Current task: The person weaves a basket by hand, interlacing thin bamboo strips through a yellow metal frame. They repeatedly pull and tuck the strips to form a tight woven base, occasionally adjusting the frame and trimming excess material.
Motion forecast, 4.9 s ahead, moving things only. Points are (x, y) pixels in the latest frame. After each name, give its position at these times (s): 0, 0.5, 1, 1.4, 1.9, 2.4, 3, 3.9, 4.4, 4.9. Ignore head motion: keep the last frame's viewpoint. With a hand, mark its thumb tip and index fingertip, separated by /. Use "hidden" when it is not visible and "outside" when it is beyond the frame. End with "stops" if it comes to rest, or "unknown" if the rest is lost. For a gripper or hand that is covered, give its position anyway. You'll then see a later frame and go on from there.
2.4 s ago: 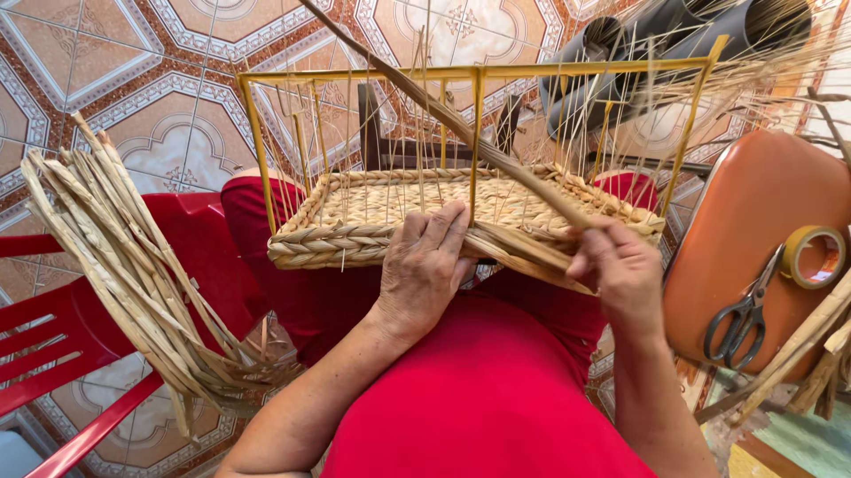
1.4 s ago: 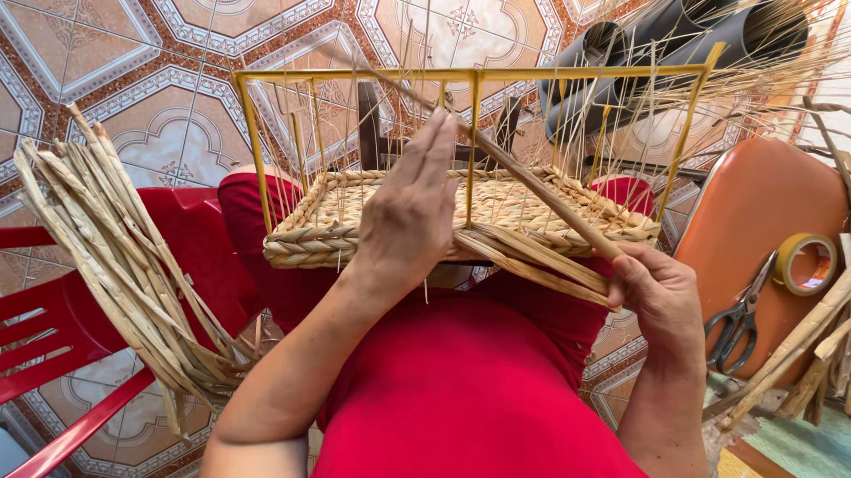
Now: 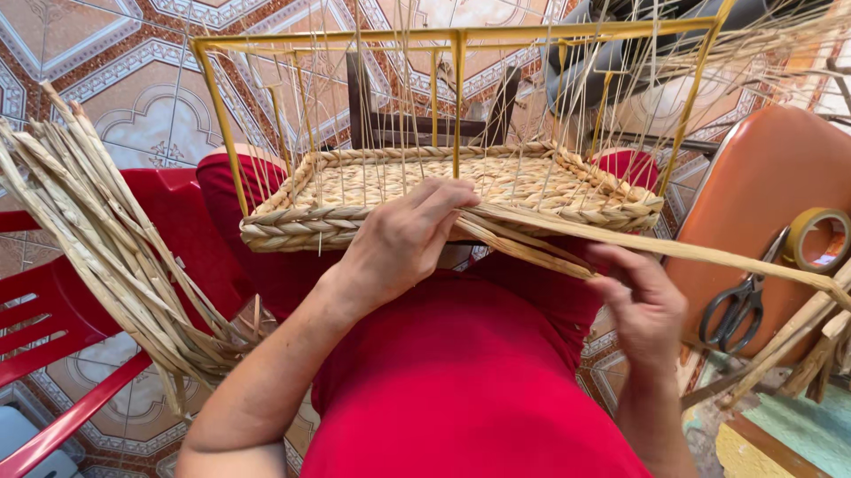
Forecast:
long dried weaving strand: (665, 248) (753, 239) (676, 289) (655, 322) (528, 243) (576, 279) (558, 226) (572, 196) (589, 227) (665, 241)
left hand: (451, 211)/(468, 196) (479, 213)/(479, 201) (474, 210)/(477, 197) (487, 203)/(490, 190) (494, 191)/(500, 191) (485, 190)/(492, 188) (503, 211)/(503, 197) (510, 194)/(506, 194) (505, 187)/(513, 188) (517, 200)/(517, 189)
right hand: (595, 272)/(601, 248) (573, 225)/(577, 208) (486, 188)/(494, 183) (535, 243)/(528, 229) (543, 222)/(552, 201) (597, 233)/(620, 226) (584, 222)/(578, 210) (631, 236)/(616, 214) (622, 235)/(634, 238) (538, 264)/(541, 219)

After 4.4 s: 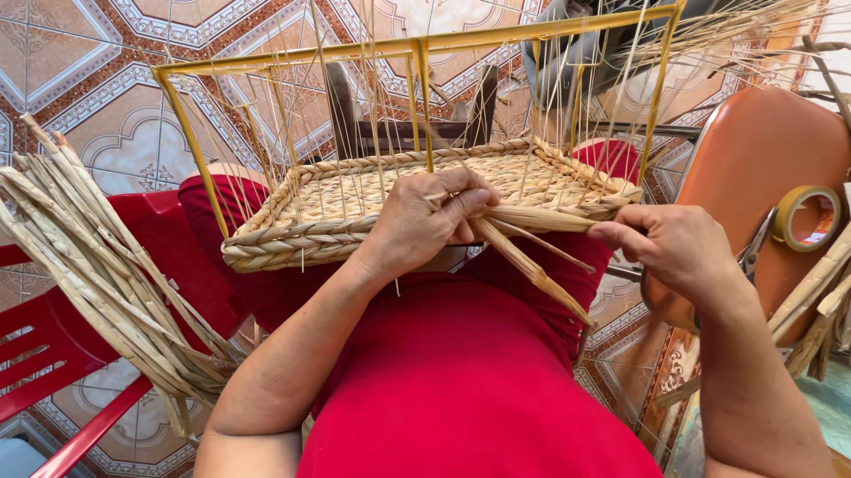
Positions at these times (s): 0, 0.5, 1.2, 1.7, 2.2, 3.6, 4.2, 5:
long dried weaving strand: (572, 223) (644, 234) (670, 282) (572, 257) (573, 261) (707, 219) (600, 215) (757, 273)
left hand: (483, 190)/(491, 190) (495, 202)/(495, 191) (499, 219)/(506, 203) (523, 207)/(527, 195) (489, 198)/(486, 181) (537, 197)/(531, 194) (529, 186)/(533, 183) (556, 207)/(552, 198)
right hand: (607, 229)/(621, 231) (520, 265)/(519, 220) (558, 187)/(565, 178) (567, 238)/(588, 200) (599, 224)/(614, 211) (634, 233)/(603, 214) (616, 220)/(620, 216) (585, 225)/(580, 203)

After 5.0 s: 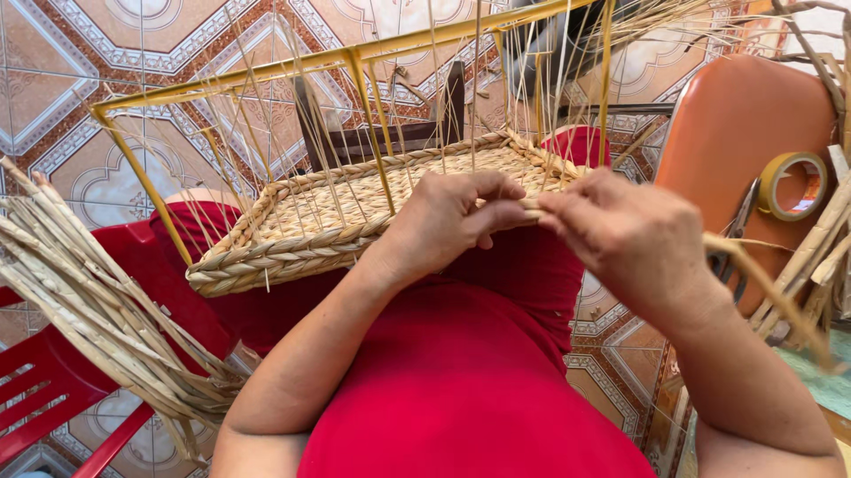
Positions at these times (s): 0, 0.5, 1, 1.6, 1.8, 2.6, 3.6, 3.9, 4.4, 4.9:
long dried weaving strand: (725, 250) (711, 273) (681, 260) (575, 245) (663, 273) (590, 263) (743, 225) (673, 234) (690, 123) (670, 185)
left hand: (519, 201)/(516, 192) (507, 186)/(497, 179) (512, 205)/(515, 188) (513, 184)/(510, 174) (510, 194)/(506, 177) (523, 196)/(523, 184) (539, 202)/(534, 191) (534, 200)/(528, 194) (527, 201)/(524, 194) (531, 177)/(524, 177)
right hand: (551, 216)/(542, 195) (550, 226)/(546, 198) (555, 173)/(559, 166) (574, 219)/(565, 198) (540, 211)/(543, 187) (574, 212)/(589, 181) (596, 179)/(601, 179) (551, 180)/(555, 181) (543, 192)/(541, 162) (638, 193)/(610, 196)

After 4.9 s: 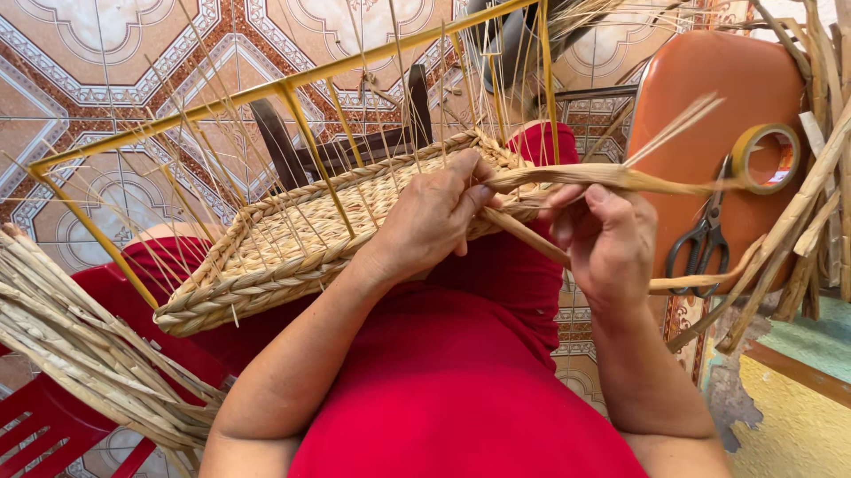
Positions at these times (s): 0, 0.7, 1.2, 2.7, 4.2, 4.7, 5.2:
woven basket with yellow metal frame: (350, 215) (353, 215) (348, 217) (346, 217) (347, 213) (343, 217) (327, 216)
long dried weaving strand: (625, 179) (582, 122) (592, 187) (574, 198) (591, 95) (577, 181) (571, 194)
left hand: (488, 184)/(483, 184) (504, 203)/(499, 193) (487, 190)/(493, 184) (517, 183)/(518, 174) (519, 172)/(516, 166) (537, 171)/(545, 163) (511, 189)/(506, 137)
right hand: (598, 190)/(570, 194) (568, 186)/(565, 135) (595, 187)/(621, 188) (578, 183)/(583, 148) (580, 153)/(571, 150) (587, 186)/(587, 166) (587, 207)/(592, 185)

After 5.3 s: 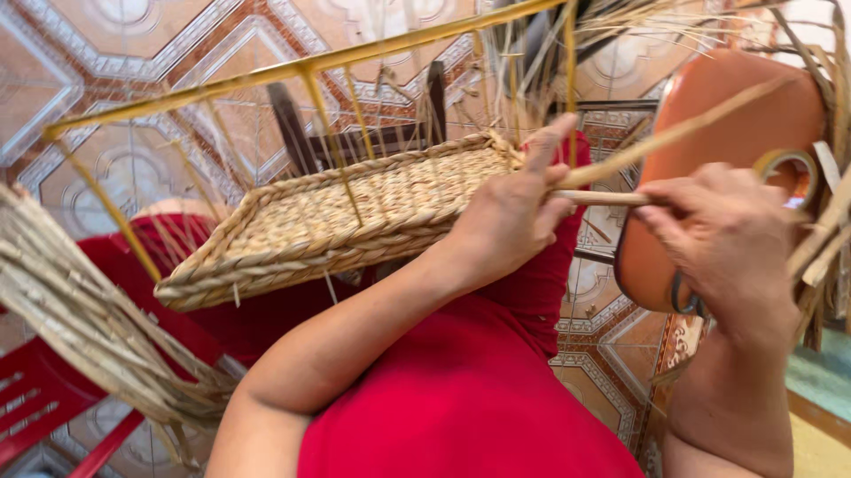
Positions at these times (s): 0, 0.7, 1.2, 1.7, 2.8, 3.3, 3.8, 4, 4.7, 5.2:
woven basket with yellow metal frame: (359, 206) (367, 202) (381, 196) (361, 201) (378, 200) (356, 187) (445, 97) (416, 214) (355, 296) (322, 339)
long dried weaving strand: (618, 199) (747, 87) (602, 69) (606, 59) (728, 121) (726, 77) (545, 133) (401, 177) (429, 343) (371, 321)
left hand: (569, 200)/(568, 139) (563, 164)/(553, 154) (563, 148)/(562, 137) (558, 182)/(564, 162) (569, 161)/(577, 156) (594, 89)/(576, 77) unknown
right hand: (634, 212)/(643, 195) (584, 138)/(572, 109) (638, 156)/(623, 145) (664, 108)/(655, 109) (638, 184)/(633, 170) (628, 133)/(622, 124) (717, 122)/(651, 68) (672, 199)/(621, 141) (552, 322)/(599, 271) (245, 337)/(228, 299)

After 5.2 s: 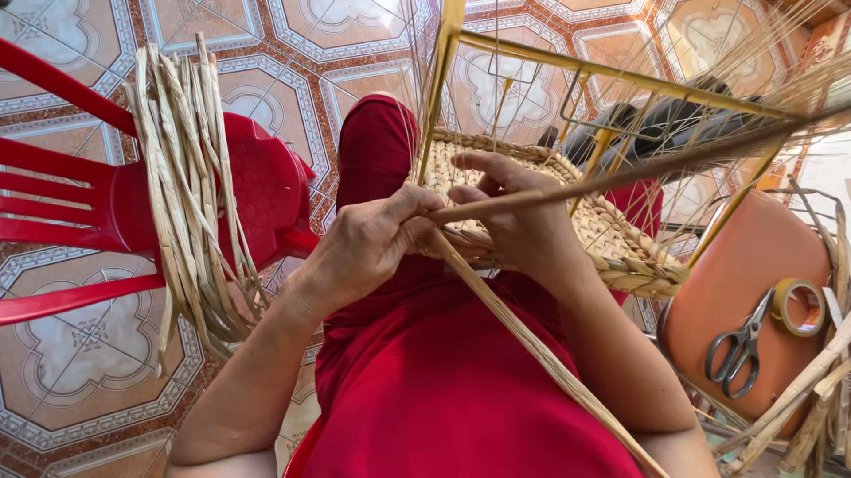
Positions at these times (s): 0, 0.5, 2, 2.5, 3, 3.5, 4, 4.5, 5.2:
long dried weaving strand: (638, 169) (501, 96) (577, 208) (549, 255) (550, 252) (554, 266) (668, 346) (560, 278) (544, 290)
left hand: (434, 221)/(437, 207) (426, 196)/(426, 191) (462, 207)/(456, 206) (461, 194)/(472, 197) (484, 222)/(477, 217) (487, 243)/(491, 224) (470, 208)/(470, 209) (500, 224)/(509, 217) (468, 204)/(463, 184)
right hand: (458, 196)/(459, 165) (465, 206)/(462, 201) (487, 240)/(489, 224) (547, 256)/(563, 248) (547, 255)/(569, 247) (570, 289)/(545, 273) (530, 218)/(523, 216) (564, 262)/(580, 236) (580, 304)/(560, 283)

